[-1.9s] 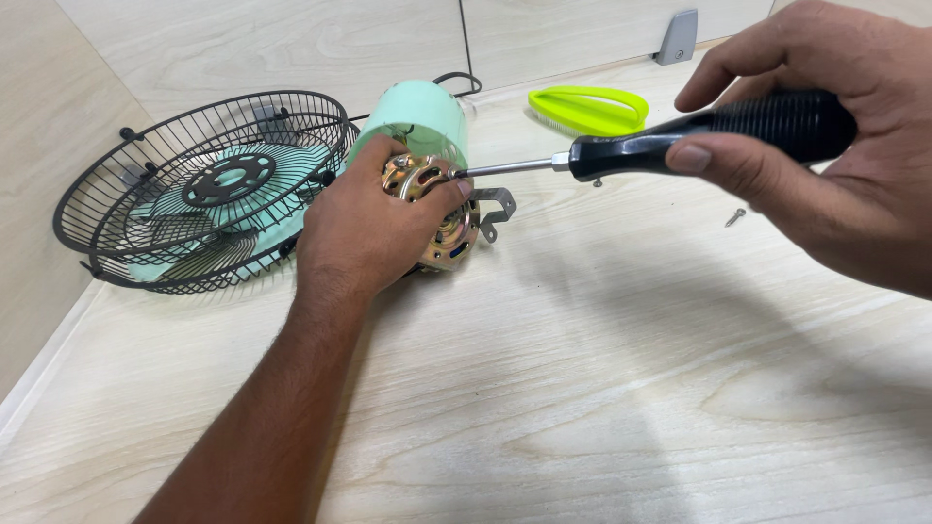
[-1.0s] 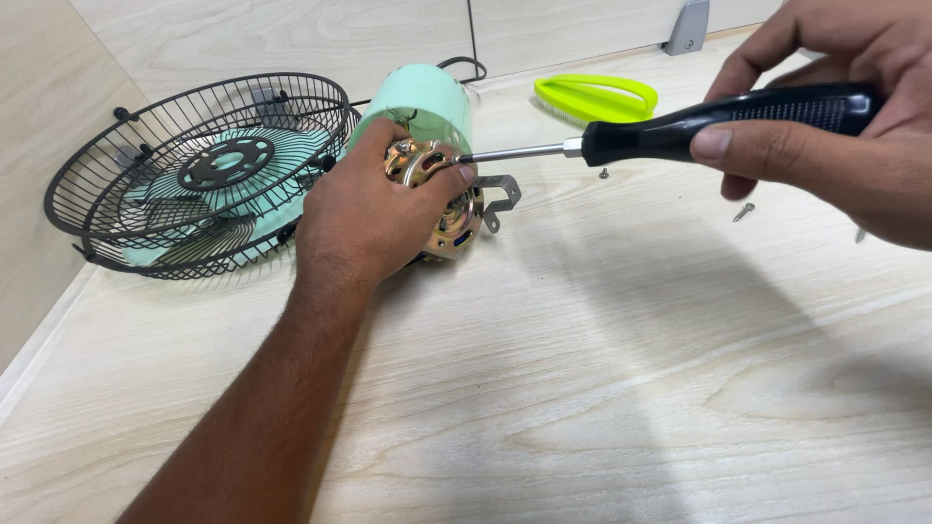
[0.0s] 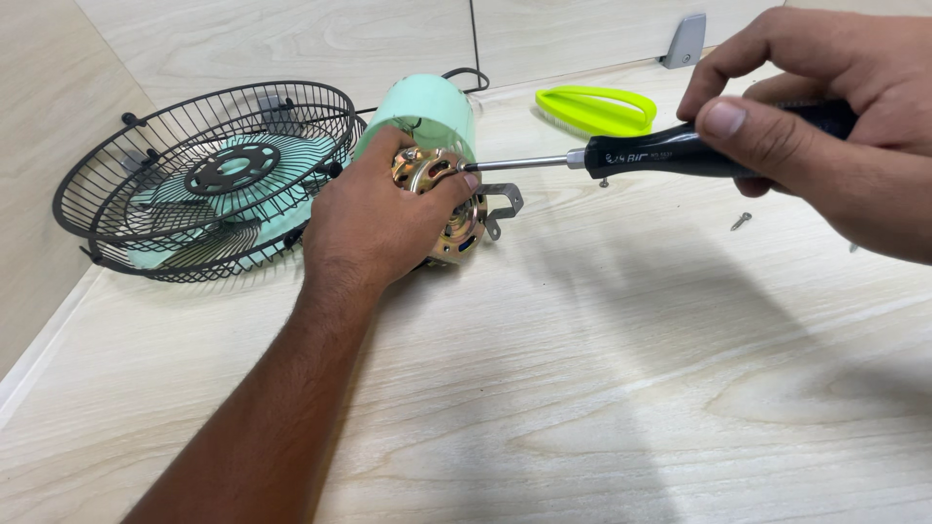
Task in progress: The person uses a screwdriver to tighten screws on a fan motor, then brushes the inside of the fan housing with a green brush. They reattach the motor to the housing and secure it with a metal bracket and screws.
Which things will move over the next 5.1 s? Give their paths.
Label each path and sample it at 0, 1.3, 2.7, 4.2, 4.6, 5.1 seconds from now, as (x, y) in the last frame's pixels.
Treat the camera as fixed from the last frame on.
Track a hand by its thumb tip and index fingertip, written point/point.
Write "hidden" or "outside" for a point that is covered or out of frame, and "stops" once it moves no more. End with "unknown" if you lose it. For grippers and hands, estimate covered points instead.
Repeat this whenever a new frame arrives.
black-handled screwdriver: (677, 150) (686, 124) (677, 103) (629, 189) (601, 210) hidden
metal bracket: (504, 201) (504, 197) (503, 193) (507, 198) (509, 201) (502, 173)
left hand: (472, 182)/(410, 152) (472, 179)/(411, 153) (504, 211)/(395, 145) (467, 289)/(411, 133) (459, 289)/(419, 153) (480, 264)/(412, 150)
right hand: (715, 141)/(708, 113) (711, 146)/(729, 73) (729, 82)/(716, 61) (652, 223)/(650, 178) (621, 257)/(621, 202) (496, 197)/(498, 194)

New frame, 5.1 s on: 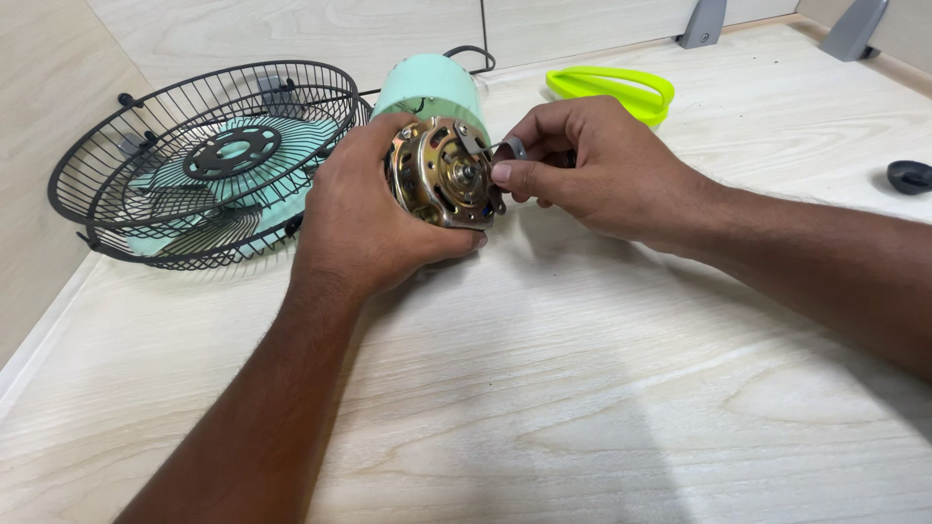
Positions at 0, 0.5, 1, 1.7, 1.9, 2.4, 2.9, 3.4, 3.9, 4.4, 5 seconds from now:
metal bracket: (504, 151) (489, 163) (490, 160) (491, 160) (489, 163) (485, 154) (486, 151) (494, 152) (508, 162) (503, 154) (496, 149)
short metal screw: hidden hidden hidden hidden (561, 142) (524, 145) hidden hidden hidden hidden hidden
left hand: (480, 245)/(411, 128) (490, 251)/(424, 136) (485, 242)/(420, 131) (490, 238)/(417, 127) (489, 239)/(417, 130) (487, 227)/(417, 130) (490, 220)/(407, 128) (492, 222)/(408, 127) (497, 233)/(412, 127) (492, 221)/(419, 133) (489, 214)/(415, 132)
right hand: (498, 177)/(499, 174) (486, 184)/(492, 190) (493, 179)/(501, 188) (615, 157)/(605, 145) (578, 134)/(566, 129) (541, 130)/(533, 128) (507, 195)/(508, 180) (503, 192)/(524, 161) (507, 198)/(521, 147) (496, 200)/(518, 174) (491, 194)/(514, 184)

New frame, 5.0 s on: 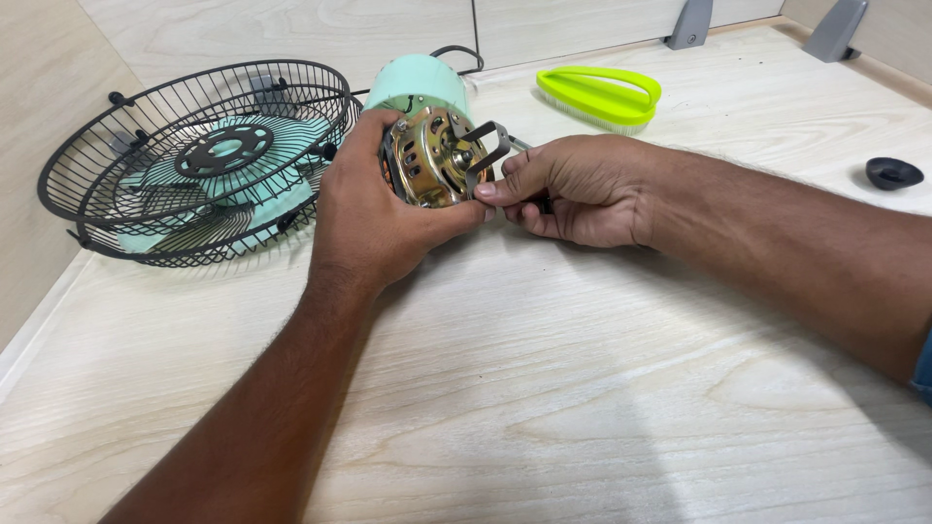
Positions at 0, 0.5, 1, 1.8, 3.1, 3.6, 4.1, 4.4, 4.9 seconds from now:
black-handled screwdriver: (539, 194) (602, 186) (655, 110) (650, 137) (661, 117) (666, 128) (674, 140) (669, 136) (671, 132)
metal bracket: (488, 146) (474, 131) (481, 139) (473, 138) (485, 149) stops
short metal screw: hidden (473, 180) (474, 186) (462, 186) (474, 198) stops
right hand: (483, 190)/(506, 180) (583, 236)/(582, 156) (689, 118)/(659, 93) (694, 146)/(674, 121) (725, 98)/(724, 61) (726, 128)/(716, 95) (722, 132)/(727, 111) (718, 146)/(709, 102) (723, 145)/(704, 108)

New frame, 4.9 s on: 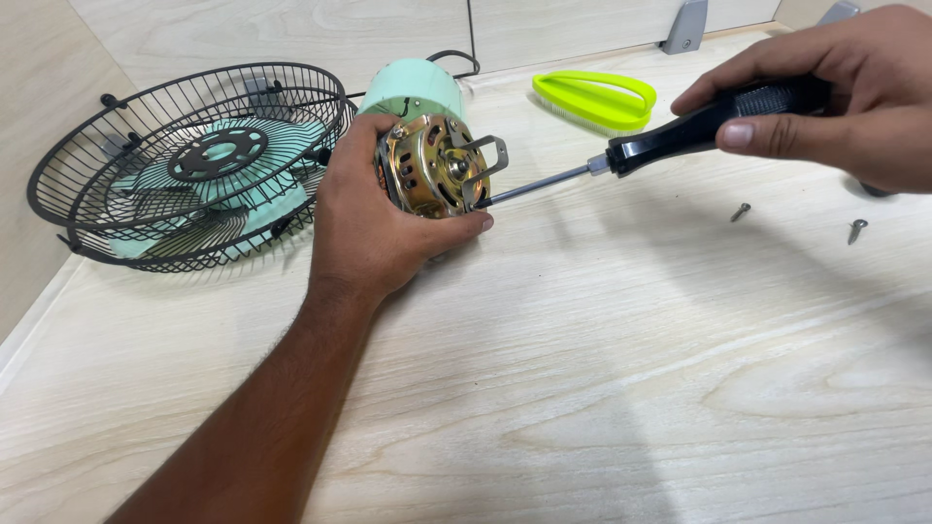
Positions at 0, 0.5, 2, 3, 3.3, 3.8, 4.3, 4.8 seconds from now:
black-handled screwdriver: (673, 138) (673, 148) (675, 113) (672, 120) (672, 117) (675, 112) (671, 106) (671, 92)
right hand: (725, 151)/(706, 114) (734, 155)/(705, 120) (724, 109)/(717, 75) (723, 123)/(709, 89) (722, 130)/(711, 96) (729, 118)/(715, 69) (728, 116)/(711, 53) (714, 83)/(708, 49)

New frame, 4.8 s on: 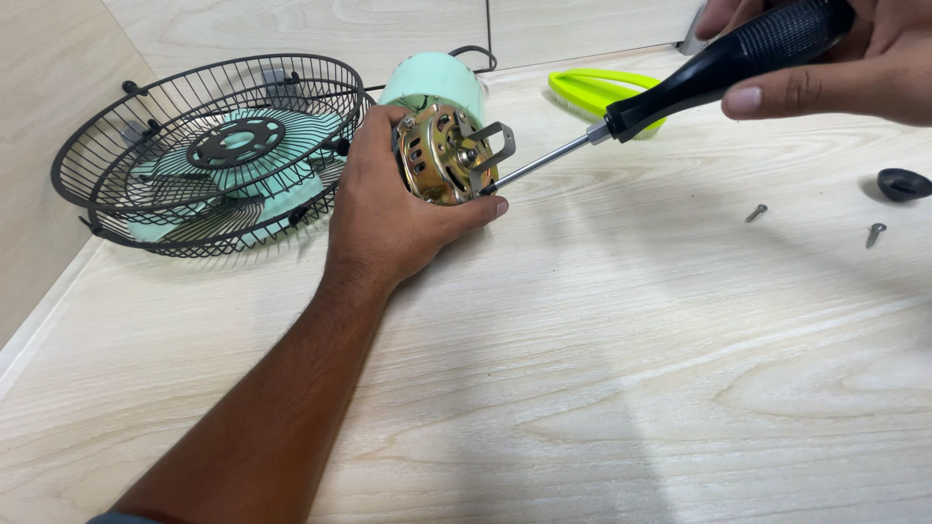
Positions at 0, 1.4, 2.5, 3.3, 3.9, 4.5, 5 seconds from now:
black-handled screwdriver: (681, 90) (671, 103) (678, 111) (678, 126) stops
right hand: (725, 81)/(720, 48) (704, 100)/(685, 81) (765, 60)/(752, 68) (741, 106)/(743, 63) (740, 96)/(724, 69) (735, 117)/(725, 53) (736, 107)/(725, 65)

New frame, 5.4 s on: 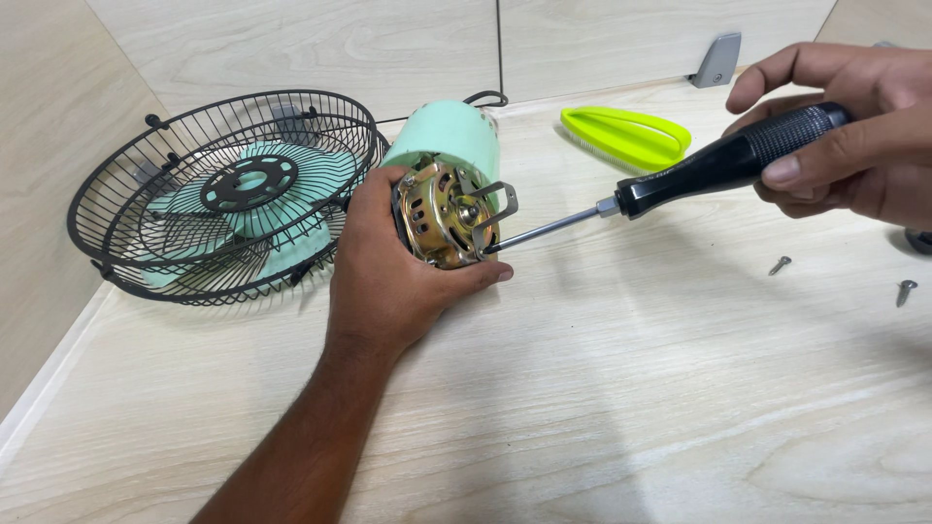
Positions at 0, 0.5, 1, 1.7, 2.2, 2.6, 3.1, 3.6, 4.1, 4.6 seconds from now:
black-handled screwdriver: (687, 176) (686, 160) (683, 158) (688, 164) (689, 172) (688, 174) (683, 164) (691, 156) (680, 143) (678, 148)
right hand: (756, 159)/(736, 127) (764, 144)/(747, 97) (752, 134)/(740, 97) (769, 125)/(761, 133) (792, 116)/(777, 144) (786, 140)/(770, 152) (768, 144)/(768, 121) (777, 115)/(764, 100) (768, 118)/(755, 95) (777, 105)/(764, 93)

